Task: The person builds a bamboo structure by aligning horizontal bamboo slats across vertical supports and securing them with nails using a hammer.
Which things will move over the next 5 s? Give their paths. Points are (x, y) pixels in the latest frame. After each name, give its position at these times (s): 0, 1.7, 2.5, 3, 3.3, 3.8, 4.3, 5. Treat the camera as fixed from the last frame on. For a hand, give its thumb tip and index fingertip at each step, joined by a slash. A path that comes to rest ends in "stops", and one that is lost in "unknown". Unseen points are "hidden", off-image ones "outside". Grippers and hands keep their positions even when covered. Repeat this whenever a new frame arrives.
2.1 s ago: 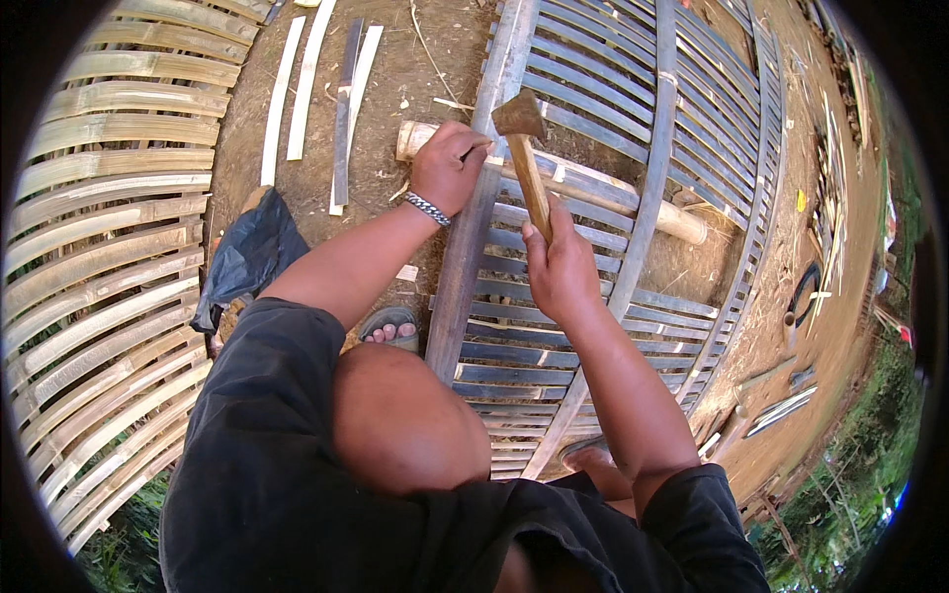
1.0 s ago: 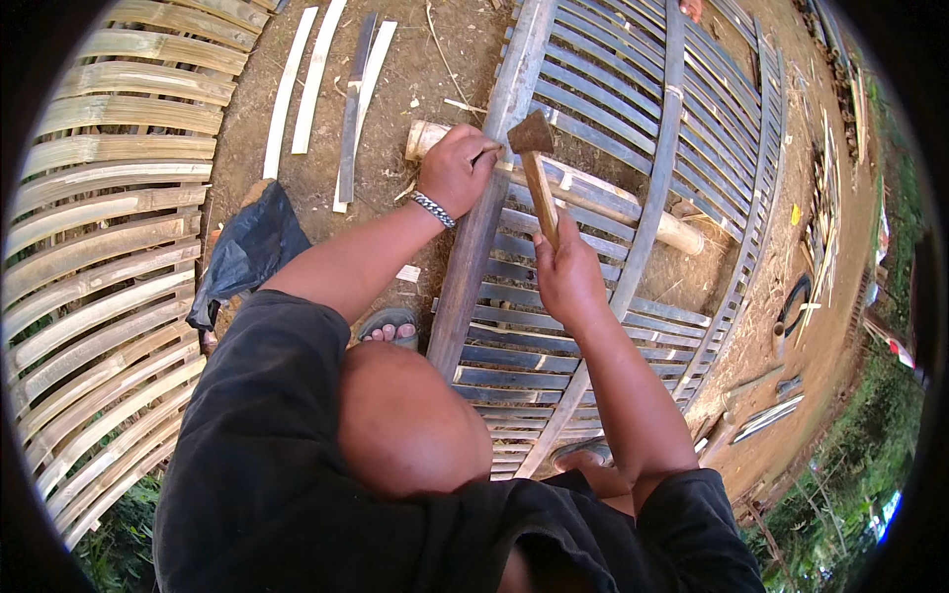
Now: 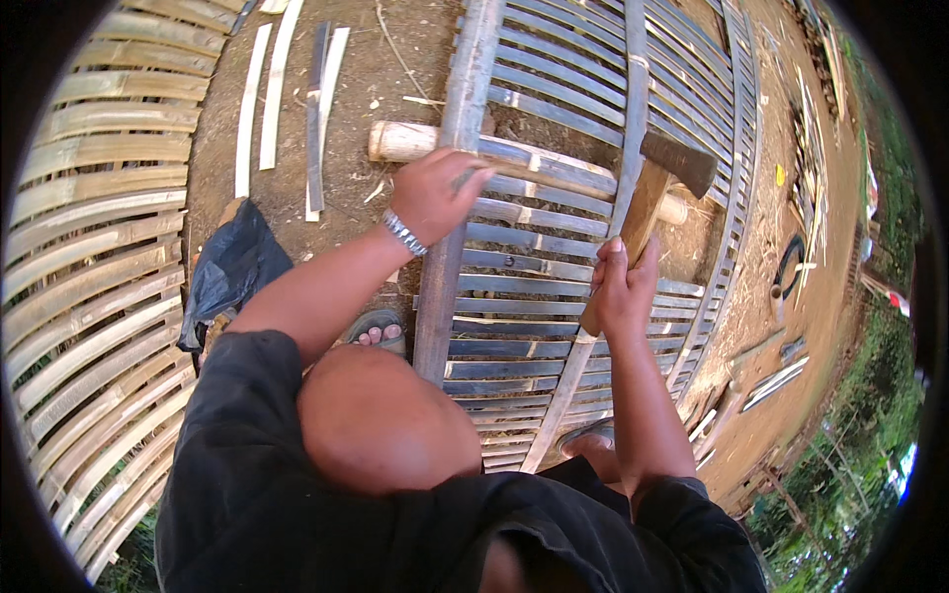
wooden-handled hatchet hammer: (652, 193) (557, 174) (516, 198) (502, 173) (496, 153) (509, 140) (512, 146) (503, 148)
left hand: (492, 175)/(479, 162) (463, 152)/(459, 151) (455, 132)/(451, 129) (459, 143)/(455, 138) (460, 144)/(455, 140) (446, 158)/(437, 161) (443, 174)/(440, 207) (445, 175)/(440, 201)
right hand: (613, 240)/(617, 234) (497, 231)/(521, 211) (472, 267)/(491, 256) (496, 244)/(515, 217) (506, 218)/(522, 180) (515, 216)/(527, 179) (511, 221)/(522, 181) (518, 220)/(531, 187)

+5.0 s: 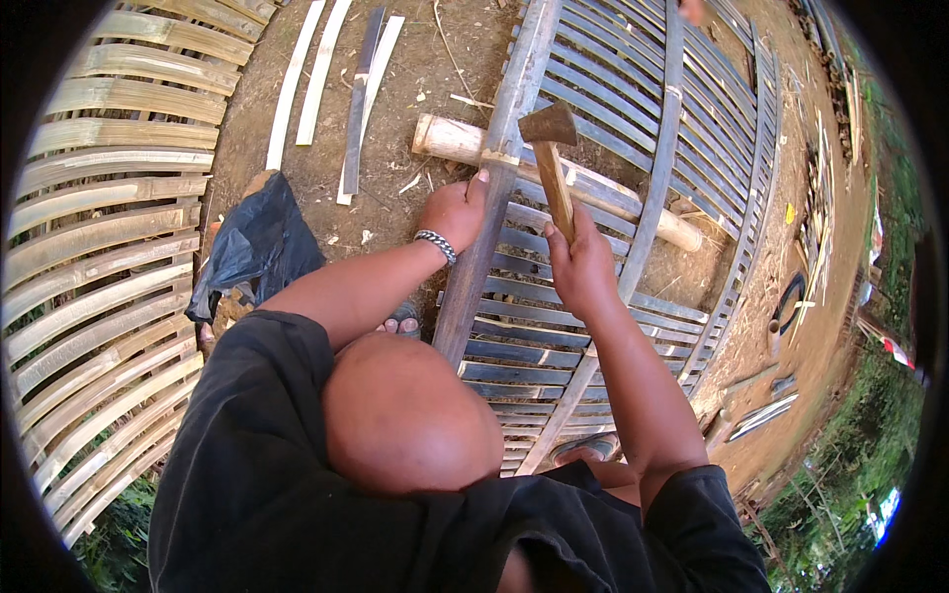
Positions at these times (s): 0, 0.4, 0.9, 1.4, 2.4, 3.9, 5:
wooden-handled hatchet hammer: (549, 159) (582, 195) (575, 212) (580, 222) (537, 222) (509, 168) (551, 180)
small metal nail: hidden hidden hidden hidden (371, 268) (462, 242) (504, 143)
left hand: (485, 176)/(475, 201) (509, 157)/(510, 140) (514, 156)/(503, 154) (322, 300)/(318, 300) (368, 256)/(386, 235) (458, 244)/(459, 237) (503, 144)/(498, 136)
right hand: (554, 229)/(569, 199) (560, 253)/(568, 244) (548, 263)/(555, 252) (559, 270)/(563, 263) (516, 285)/(525, 264) (474, 257)/(501, 216) (542, 251)/(561, 220)

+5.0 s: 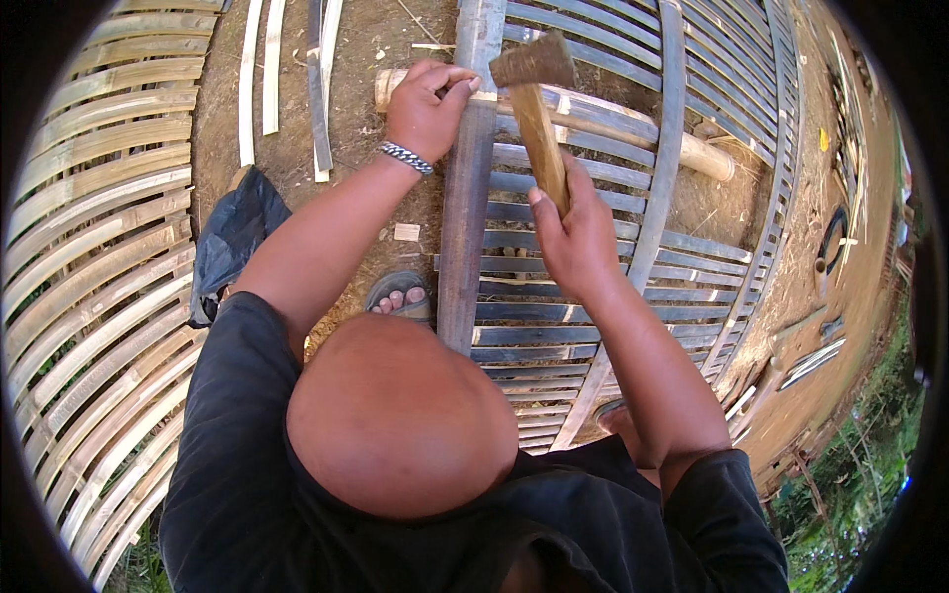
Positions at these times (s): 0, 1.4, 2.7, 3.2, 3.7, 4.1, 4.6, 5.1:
wooden-handled hatchet hammer: (534, 110) (551, 90) (551, 51) (638, 80) (542, 88) (566, 88) (633, 160) (590, 180)
left hand: (476, 82)/(470, 76) (470, 136)/(480, 167) (467, 135)/(473, 165) (467, 137)/(479, 169) (470, 135)/(482, 166) (471, 142)/(473, 164) (250, 259)/(249, 258) (257, 213)/(245, 195)
right hand: (538, 193)/(556, 154) (547, 165)/(561, 119) (553, 147)/(567, 107) (556, 150)/(569, 124) (557, 159)/(572, 146) (564, 160)/(586, 147) (603, 214)/(611, 212) (574, 246)/(587, 233)

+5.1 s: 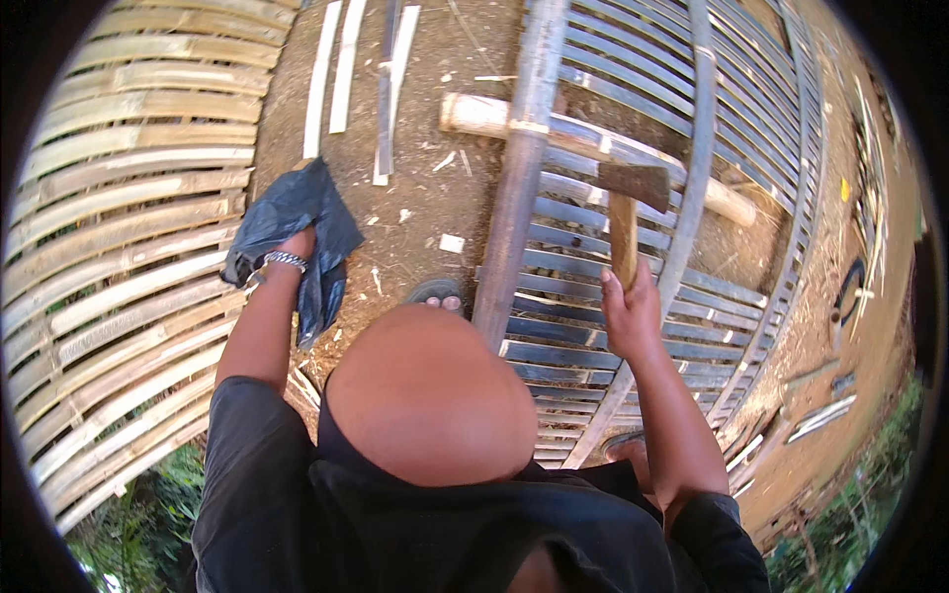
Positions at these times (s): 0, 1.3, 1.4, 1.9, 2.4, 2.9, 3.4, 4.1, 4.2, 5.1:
wooden-handled hatchet hammer: (624, 215) (636, 236) (645, 227) (719, 271) (699, 267) (731, 233) (703, 213) (777, 267) (753, 261) (716, 220)
small metal nail: hidden hidden hidden (710, 160) (697, 184) (693, 184) (690, 178) hidden hidden hidden
left hand: (310, 205)/(300, 186) (289, 255)/(289, 246) (315, 217)/(318, 201) (709, 163)/(708, 159) (695, 183)/(692, 177) (691, 182)/(691, 178) (692, 182)/(691, 179) (701, 145)/(715, 124) (704, 146)/(716, 125) unknown
right hand: (605, 273)/(617, 264) (613, 288)/(622, 275) (629, 280)/(639, 270) (686, 275)/(685, 281) (664, 277)/(665, 279) (691, 259)/(711, 253) (678, 255)/(692, 252) (709, 258)/(732, 255) (696, 257)/(717, 255) (672, 245)/(680, 253)

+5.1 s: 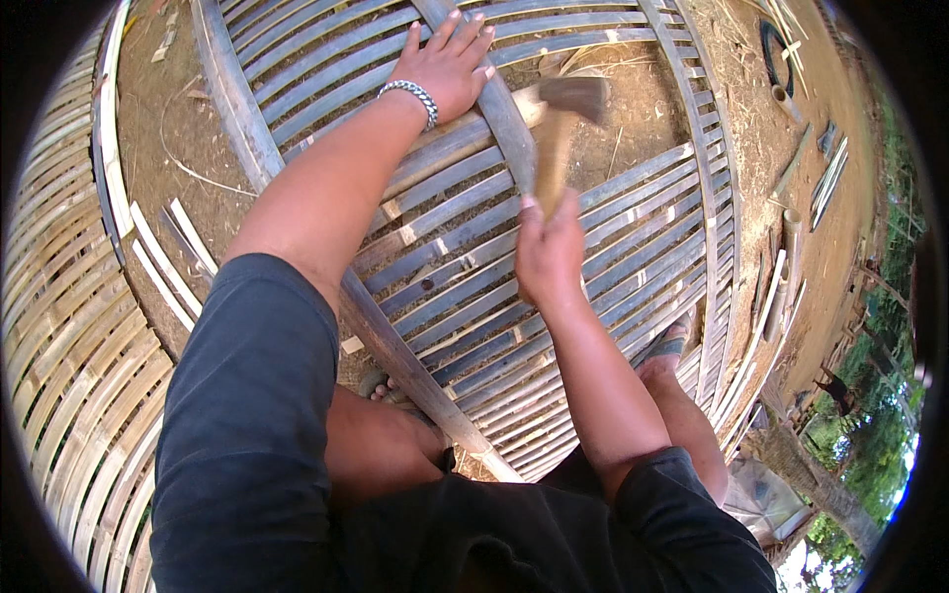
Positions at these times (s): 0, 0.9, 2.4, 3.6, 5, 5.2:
wooden-handled hatchet hammer: (558, 133) (645, 174) (603, 66) (606, 44) (509, 263) (493, 285)
thick pale bamboo log: (445, 147) (417, 153) (420, 129) (411, 123) (347, 179) (347, 179)
short dark bamboo slat: (182, 242) (182, 242) (182, 242) (182, 242) (219, 270) (214, 271)
right hand: (526, 202)/(545, 197) (624, 209)/(633, 207) (572, 77)/(572, 76) (574, 64)/(585, 58) (531, 314)/(541, 295) (522, 333)/(530, 309)

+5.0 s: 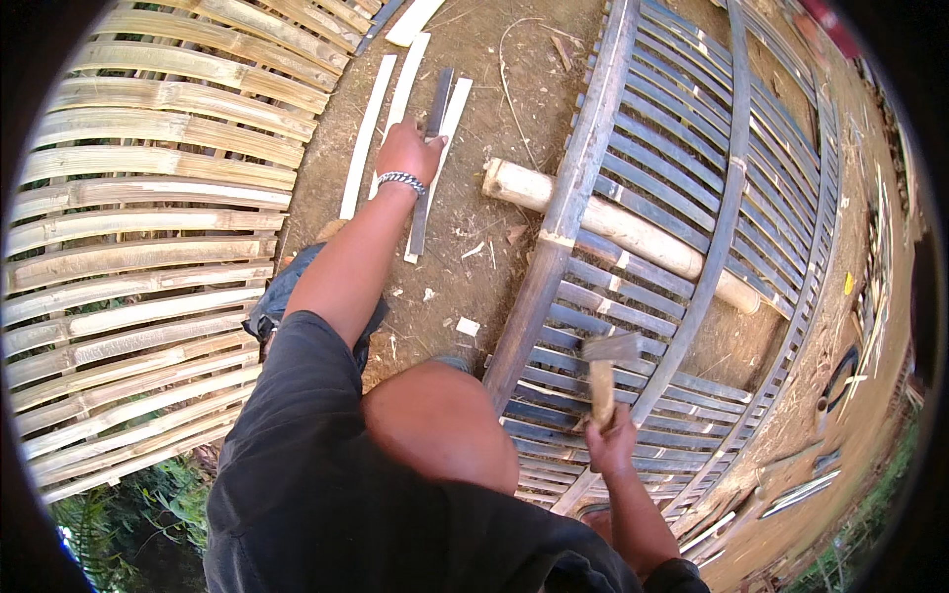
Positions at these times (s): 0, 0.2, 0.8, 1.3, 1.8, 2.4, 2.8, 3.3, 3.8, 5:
wooden-handled hatchet hammer: (603, 374) (580, 378) stops
short dark bamboo slat: (429, 163) (423, 158) (566, 276) (670, 270) (655, 251) (646, 253) (646, 251) (644, 245) (642, 245) (641, 238)
left hand: (441, 139)/(417, 128) (435, 138)/(418, 128) (550, 257)/(561, 267) (549, 225)/(549, 226) (555, 225)/(560, 231) (552, 231)/(556, 225) (553, 240)/(555, 220) (555, 238)/(553, 217) (560, 236)/(548, 223) (555, 244)/(541, 229)
right hand: (589, 418)/(604, 411) (571, 426)/(590, 414) (566, 313)/(580, 265) (665, 281)/(665, 255) (623, 242)/(616, 215) stops

